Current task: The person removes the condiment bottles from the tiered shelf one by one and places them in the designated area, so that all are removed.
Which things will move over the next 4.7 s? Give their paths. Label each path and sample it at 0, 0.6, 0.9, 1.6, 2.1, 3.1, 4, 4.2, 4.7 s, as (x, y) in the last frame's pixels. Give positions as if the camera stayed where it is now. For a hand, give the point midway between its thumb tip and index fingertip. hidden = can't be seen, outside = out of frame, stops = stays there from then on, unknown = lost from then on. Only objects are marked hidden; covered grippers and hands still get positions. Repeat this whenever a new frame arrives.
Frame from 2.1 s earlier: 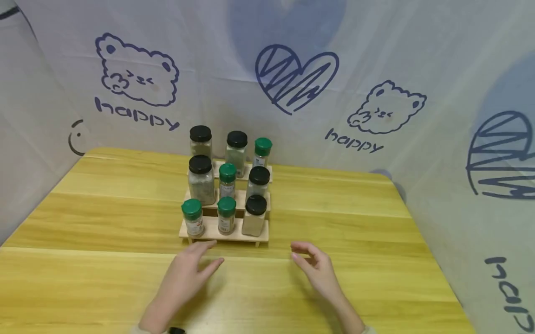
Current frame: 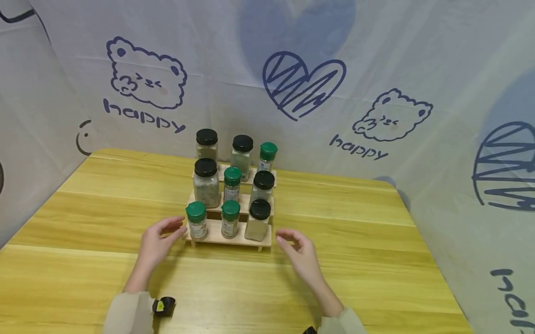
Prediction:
small black-capped jar of beige spice: (257, 220) (257, 220) (257, 220) (258, 220) (260, 221) (285, 219) (288, 204) (286, 199) (285, 195)
right hand: (275, 231) (270, 218) (268, 216) (261, 212) (263, 213) (288, 210) (290, 194) (288, 190) (286, 187)

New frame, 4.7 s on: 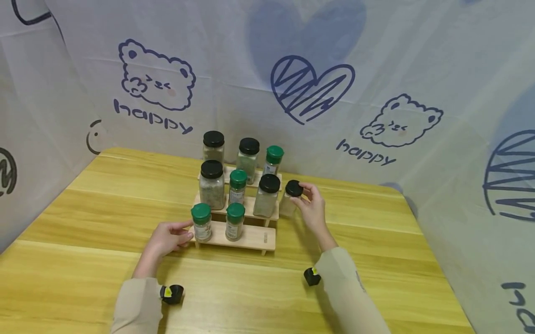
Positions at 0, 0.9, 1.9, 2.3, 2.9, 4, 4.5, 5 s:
right hand: (291, 190) (289, 190) (289, 191) (290, 190) (299, 192) (292, 213) (280, 219) (261, 219)

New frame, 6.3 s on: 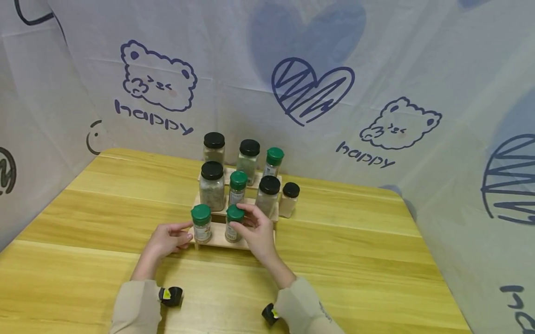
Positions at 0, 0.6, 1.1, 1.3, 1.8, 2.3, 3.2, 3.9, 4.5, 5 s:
green-capped spice bottle: (234, 224) (244, 225) (262, 228) (271, 227) (291, 224) (301, 220) (306, 207) stops
right hand: (234, 211) (247, 212) (265, 214) (274, 213) (292, 212) (302, 208) (306, 197) stops

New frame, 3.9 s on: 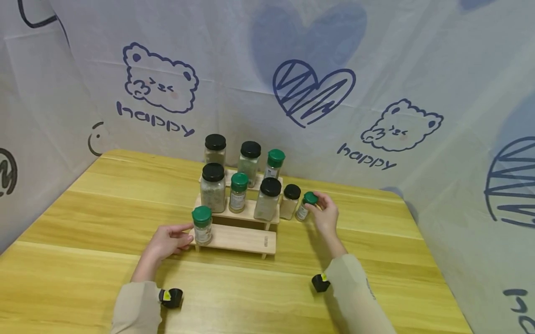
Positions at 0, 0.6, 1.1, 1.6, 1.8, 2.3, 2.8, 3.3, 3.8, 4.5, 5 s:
right hand: (306, 197) (304, 195) (305, 195) (307, 197) (308, 199) (310, 206) (301, 212) (285, 218) (275, 219) (265, 223) (246, 222)

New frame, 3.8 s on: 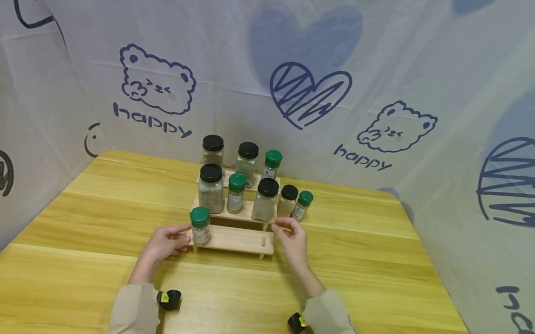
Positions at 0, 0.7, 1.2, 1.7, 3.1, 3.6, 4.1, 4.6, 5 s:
green-capped spice bottle: (201, 225) (201, 225) (201, 225) (201, 225) (205, 227) (222, 227) (245, 227) (266, 227) (283, 227)
right hand: (273, 220) (263, 223) (244, 223) (221, 215) (206, 218) (224, 217) (248, 216) (270, 216) (285, 216)

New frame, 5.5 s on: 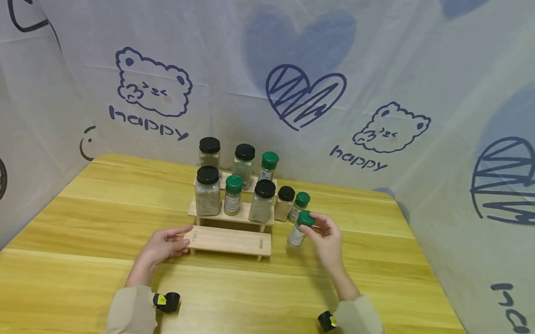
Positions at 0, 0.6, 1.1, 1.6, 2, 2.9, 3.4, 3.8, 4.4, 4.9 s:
green-capped spice bottle: (301, 228) (313, 222) (315, 216) (315, 212) (313, 210) stops
right hand: (302, 217) (314, 212) (316, 207) (316, 203) (314, 201) (314, 201) (319, 202) (313, 201) (301, 201) (289, 198)

